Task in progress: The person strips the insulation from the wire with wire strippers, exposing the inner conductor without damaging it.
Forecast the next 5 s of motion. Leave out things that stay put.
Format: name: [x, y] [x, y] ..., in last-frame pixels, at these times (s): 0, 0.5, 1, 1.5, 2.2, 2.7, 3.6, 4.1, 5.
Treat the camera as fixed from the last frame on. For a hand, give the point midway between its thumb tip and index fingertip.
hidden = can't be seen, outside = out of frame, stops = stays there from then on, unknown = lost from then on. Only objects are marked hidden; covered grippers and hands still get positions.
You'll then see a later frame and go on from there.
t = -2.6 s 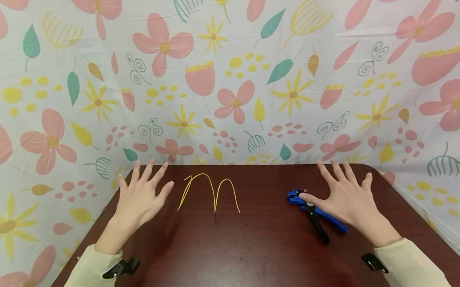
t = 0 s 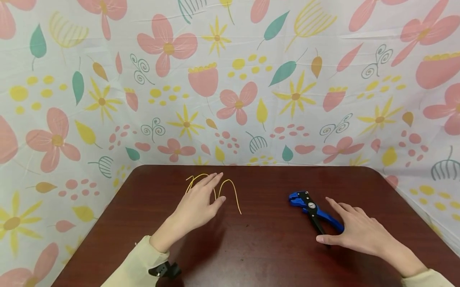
coiled yellow wire: [213, 190] [213, 190] [213, 190] [214, 189] [213, 188] [210, 190] [195, 197] [200, 202] [197, 199]
left hand: [231, 186] [234, 180] [236, 180] [237, 179] [239, 177] [233, 182] [217, 197] stops
right hand: [330, 216] [331, 223] [331, 228] [330, 228] [330, 225] [332, 225] stops

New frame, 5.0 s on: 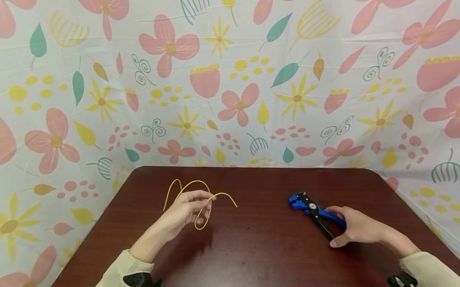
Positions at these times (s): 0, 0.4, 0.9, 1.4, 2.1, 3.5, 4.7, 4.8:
blue and black wire stripper: [315, 211] [315, 210] [313, 210] [312, 211] [311, 211] [310, 209] [292, 210] [290, 209]
right hand: [335, 224] [335, 226] [333, 228] [332, 228] [330, 227] [322, 224] [294, 217] [292, 216]

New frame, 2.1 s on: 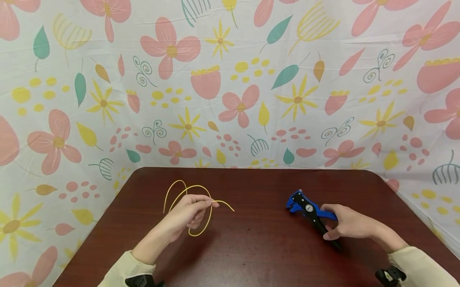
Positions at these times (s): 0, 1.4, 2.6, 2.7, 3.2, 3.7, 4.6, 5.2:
blue and black wire stripper: [311, 212] [310, 210] [293, 211] [290, 211] [284, 211] [276, 216] [271, 214] [269, 213]
right hand: [330, 228] [322, 225] [294, 218] [293, 217] [286, 227] [276, 224] [270, 230] [267, 230]

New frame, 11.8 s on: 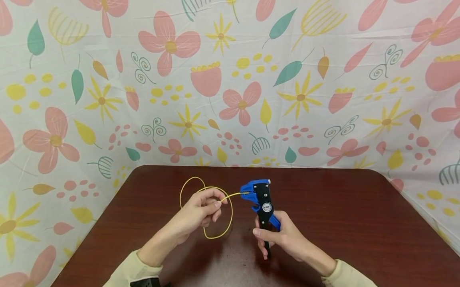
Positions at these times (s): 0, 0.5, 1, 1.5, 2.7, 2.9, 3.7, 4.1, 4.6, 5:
right hand: [263, 230] [264, 229] [265, 229] [265, 228] [267, 225] [266, 225] [270, 223] stops

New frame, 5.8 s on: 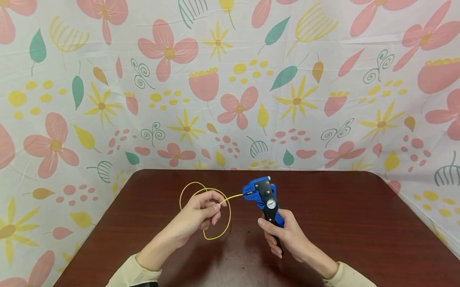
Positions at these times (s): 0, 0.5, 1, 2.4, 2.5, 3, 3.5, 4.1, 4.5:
blue and black wire stripper: [271, 208] [284, 202] [285, 204] [292, 207] stops
right hand: [269, 224] [281, 216] [283, 219] [296, 222] [296, 222] [297, 222] [301, 224] [302, 226] [300, 222]

